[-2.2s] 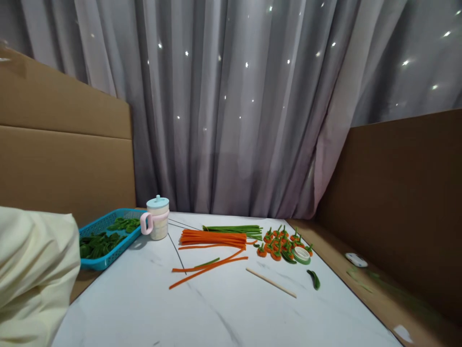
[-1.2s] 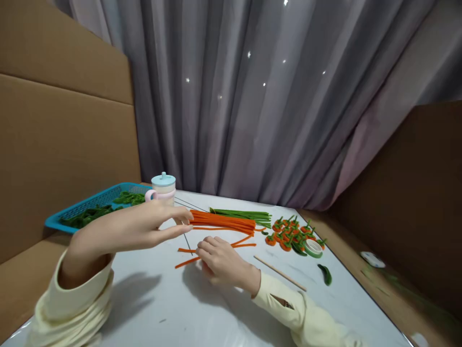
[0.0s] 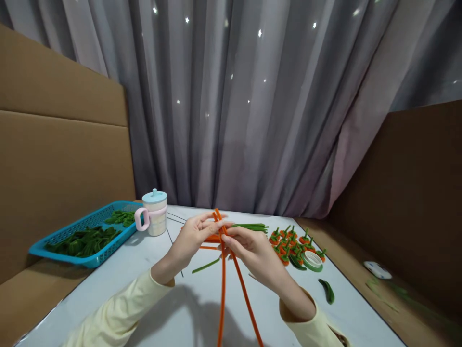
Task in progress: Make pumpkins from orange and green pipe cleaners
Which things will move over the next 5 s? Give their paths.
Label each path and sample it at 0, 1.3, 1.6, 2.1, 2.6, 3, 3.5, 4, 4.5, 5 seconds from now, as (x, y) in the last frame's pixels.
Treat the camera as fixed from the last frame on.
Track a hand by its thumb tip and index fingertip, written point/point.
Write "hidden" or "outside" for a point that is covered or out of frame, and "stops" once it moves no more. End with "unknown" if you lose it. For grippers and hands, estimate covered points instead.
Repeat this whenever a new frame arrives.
orange pipe cleaner: (223, 280) (224, 238) (223, 236) (223, 236) (222, 236) (223, 235) (222, 234) (222, 234) (147, 281) (222, 234)
orange pipe cleaner: (243, 287) (229, 237) (229, 236) (280, 305) (228, 236) (274, 299) (253, 270) (252, 270) (229, 235) (274, 307)
left hand: (225, 220)/(227, 214) (225, 235)/(223, 247) (227, 237)/(226, 247) (225, 238)/(224, 253) (223, 236)/(223, 252) (223, 236)/(225, 247) (221, 235)/(222, 245) (221, 236)/(224, 244) (220, 237)/(221, 250) (220, 237)/(222, 247)
right hand: (223, 235)/(218, 239) (228, 236)/(215, 239) (227, 235)/(216, 236) (228, 234)/(219, 243) (227, 235)/(215, 239) (227, 236)/(215, 234) (227, 235)/(230, 215) (227, 233)/(235, 209) stops

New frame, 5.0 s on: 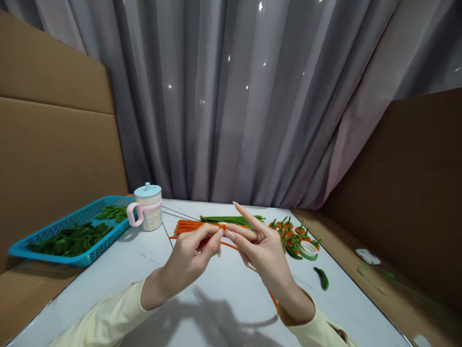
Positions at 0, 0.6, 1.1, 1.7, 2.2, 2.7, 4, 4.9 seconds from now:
orange pipe cleaner: (220, 227) (161, 263) (149, 270) (155, 267) (158, 264) (158, 264) (157, 262) (142, 272)
orange pipe cleaner: (273, 297) (223, 228) (222, 228) (223, 228) (267, 310) (248, 261) hidden hidden
left hand: (219, 233)/(221, 244) (218, 235)/(217, 252) (220, 233)/(220, 250) (219, 233)/(219, 247) (218, 234)/(217, 249) (219, 237)/(215, 253) (218, 234)/(216, 255) (221, 236)/(219, 254)
right hand: (228, 229)/(234, 201) (233, 238)/(243, 205) (233, 237)/(246, 207) (232, 237)/(244, 208) (232, 235)/(247, 200) (233, 240)/(249, 217) (234, 242)/(247, 216) (233, 258)/(227, 244)

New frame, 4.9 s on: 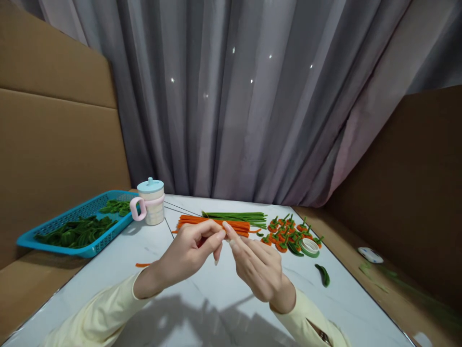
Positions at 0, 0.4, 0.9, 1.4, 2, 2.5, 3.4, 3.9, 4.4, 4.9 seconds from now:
orange pipe cleaner: (147, 265) (145, 266) (191, 242) (224, 224) (225, 226) (144, 271) (166, 258) (166, 255) (167, 254) (162, 255)
orange pipe cleaner: hidden hidden hidden (294, 265) (277, 302) (231, 231) (232, 228) (231, 226) (315, 291) (309, 286)
left hand: (225, 232)/(222, 249) (227, 232)/(223, 247) (227, 230)/(224, 244) (224, 231)/(228, 236) (226, 229)/(230, 237) (222, 232)/(227, 237) (217, 239)/(232, 236) (220, 234)/(231, 231) stops
right hand: (236, 253)/(231, 239) (235, 253)/(235, 237) (236, 252)/(236, 234) (238, 232)/(243, 203) (237, 236)/(239, 209) (234, 240)/(235, 214) (236, 239)/(231, 220) (234, 231)/(230, 234) (238, 236)/(227, 242) (235, 233)/(225, 229)

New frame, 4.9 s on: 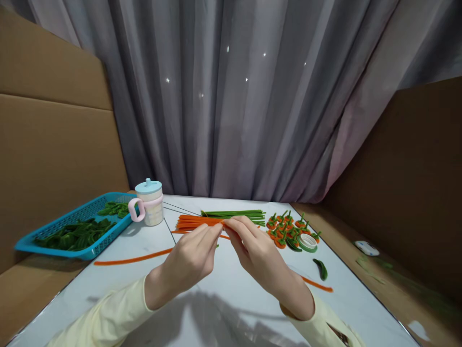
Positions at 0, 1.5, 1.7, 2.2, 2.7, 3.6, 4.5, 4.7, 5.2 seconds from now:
orange pipe cleaner: (160, 254) (156, 265) (154, 263) (159, 256) (160, 251) (162, 241) (160, 231) (160, 225) (151, 220)
orange pipe cleaner: (303, 279) hidden hidden hidden (284, 242) (289, 250) (233, 251) (235, 253) (292, 259)
left hand: (216, 234)/(227, 227) (217, 237)/(228, 226) (216, 237)/(227, 227) (217, 238)/(227, 229) (217, 239)/(226, 245) (212, 244)/(217, 258) (210, 246)/(222, 256) (210, 246)/(219, 259) (200, 251)/(211, 266)
right hand: (232, 230)/(221, 227) (231, 231)/(221, 227) (232, 232)/(221, 227) (233, 234)/(223, 238) (237, 232)/(225, 236) (236, 244)/(222, 243) (226, 256)/(236, 267) (228, 255)/(239, 270) (237, 257)/(235, 265)

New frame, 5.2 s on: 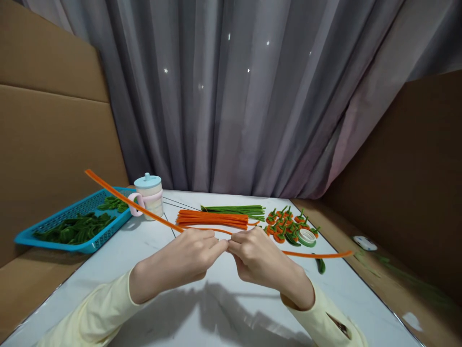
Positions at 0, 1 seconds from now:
orange pipe cleaner: (150, 214) (186, 269)
orange pipe cleaner: (292, 254) (271, 282)
left hand: (200, 246)/(212, 260) (222, 298)/(219, 306)
right hand: (237, 251)/(235, 259) (235, 307)/(237, 318)

